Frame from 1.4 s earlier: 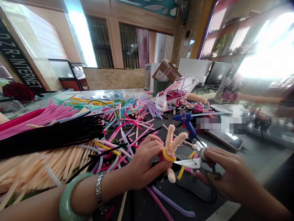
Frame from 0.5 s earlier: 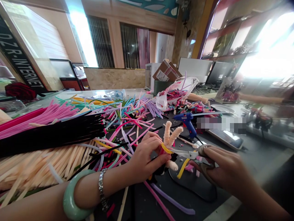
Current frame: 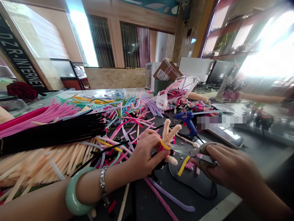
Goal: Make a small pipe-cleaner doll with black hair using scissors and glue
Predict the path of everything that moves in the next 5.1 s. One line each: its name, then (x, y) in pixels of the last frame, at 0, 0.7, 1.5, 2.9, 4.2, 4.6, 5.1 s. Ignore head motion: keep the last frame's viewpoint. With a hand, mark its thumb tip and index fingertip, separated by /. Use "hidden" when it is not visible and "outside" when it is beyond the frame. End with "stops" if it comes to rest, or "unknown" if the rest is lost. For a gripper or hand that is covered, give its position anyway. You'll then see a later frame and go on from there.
right hand: (200, 156)/(205, 155) (205, 157)/(205, 156) (199, 158)/(207, 156) (200, 161)/(206, 156) (195, 165)/(203, 158) (198, 161)/(205, 159) (199, 162)/(205, 161)

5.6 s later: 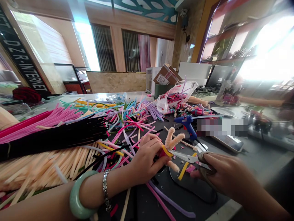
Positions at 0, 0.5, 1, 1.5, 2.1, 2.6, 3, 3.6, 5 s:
pipe-cleaner doll with black hair: (166, 152) (165, 151) (165, 150) (165, 150) (165, 147) (165, 145) (165, 147) (163, 149) (161, 152)
scissors: (193, 160) (192, 159) (192, 159) (191, 159) (202, 152) (199, 155) (198, 153) (196, 162) (192, 164)
left hand: (169, 156)/(162, 159) (169, 155)/(162, 159) (169, 156)/(163, 157) (169, 155)/(161, 157) (168, 151)/(165, 151) (167, 148)/(166, 147) (166, 149)/(168, 146) (160, 150)/(165, 145) (161, 147)/(160, 149)
right hand: (195, 166)/(202, 165) (194, 167)/(200, 164) (196, 165)/(199, 162) (197, 164)/(200, 162) (204, 160)/(215, 160) (200, 163)/(210, 159) (197, 165)/(207, 154) (199, 169)/(205, 164) (197, 171)/(203, 169)

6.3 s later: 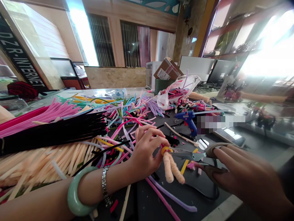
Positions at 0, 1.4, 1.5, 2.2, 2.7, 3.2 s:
pipe-cleaner doll with black hair: (166, 150) (167, 142) (168, 144) (168, 147) stops
scissors: (198, 157) (204, 152) (203, 152) (195, 154) stops
left hand: (164, 145)/(168, 146) (166, 150)/(165, 136) (165, 149)/(166, 138) (167, 152)/(170, 144) (167, 152)/(172, 145) (168, 153)/(167, 147)
right hand: (214, 159)/(212, 158) (206, 159)/(214, 156) (207, 158)/(213, 156) (215, 162)/(210, 156) (209, 159)/(213, 156) (206, 158)/(208, 154)

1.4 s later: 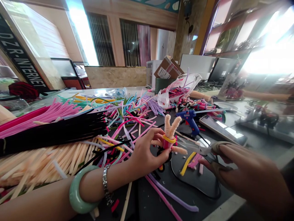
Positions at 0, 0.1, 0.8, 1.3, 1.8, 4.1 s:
pipe-cleaner doll with black hair: (168, 142) (169, 143) (168, 146) (168, 146) (166, 146) (135, 109)
scissors: (205, 151) (204, 152) (197, 154) (197, 152) (195, 153) (156, 140)
left hand: (167, 149)/(165, 135) (166, 149)/(166, 138) (168, 152)/(170, 143) (168, 152)/(173, 144) (169, 153)/(168, 147) (134, 103)/(122, 97)
right hand: (207, 158)/(215, 155) (208, 158)/(214, 155) (217, 161)/(212, 156) (210, 158)/(214, 155) (208, 157)/(210, 153) unknown

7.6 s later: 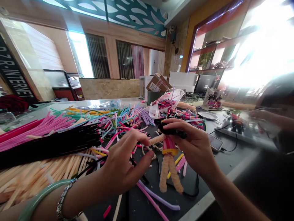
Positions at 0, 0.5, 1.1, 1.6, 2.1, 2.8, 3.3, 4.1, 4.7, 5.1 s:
pipe-cleaner doll with black hair: (169, 148) (166, 151) (160, 158) (157, 159) (155, 163) (153, 162) (148, 153) (152, 165) (149, 164) (149, 154)
left hand: (147, 151)/(151, 145) (161, 150)/(152, 127) (161, 156)/(158, 138) (158, 158)/(151, 140) (157, 155)/(149, 144) (157, 157)/(145, 144) (150, 142)/(138, 137) (156, 163)/(147, 147) (154, 159)/(150, 142) (154, 147)/(143, 138)
right hand: (170, 134)/(165, 129) (163, 134)/(160, 133) (157, 139)/(154, 140) (152, 146)/(149, 142) (156, 152)/(154, 149) (150, 148)/(150, 148) (154, 152)/(155, 147) (156, 144)/(161, 133) (156, 144)/(154, 147) (160, 141)/(157, 136)

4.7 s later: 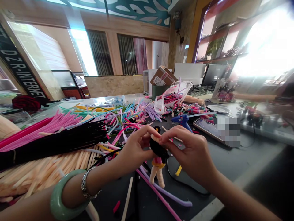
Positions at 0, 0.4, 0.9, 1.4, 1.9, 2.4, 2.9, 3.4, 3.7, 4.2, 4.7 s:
pipe-cleaner doll with black hair: (158, 161) (157, 151) (156, 150) (157, 158) (161, 159) (179, 156) (168, 159) (162, 161) (161, 163) (161, 170) (155, 167)
left hand: (163, 155)/(158, 138) (162, 143)/(150, 133) (163, 144)/(149, 136) (164, 149)/(154, 142) (169, 158)/(159, 143) (162, 170)/(174, 139) (165, 150)/(167, 140) (164, 142)/(154, 143) (166, 148)/(155, 146) (172, 158)/(163, 162) (179, 180)/(156, 166)
right hand: (165, 140)/(162, 144) (169, 136)/(165, 131) (160, 143)/(156, 136) (161, 144)/(156, 144) (161, 144)/(162, 147) (167, 139)/(170, 135) (163, 144)/(170, 143) (158, 152)/(164, 148) (157, 161)/(162, 142) (160, 174)/(171, 152) (158, 164)/(172, 157)

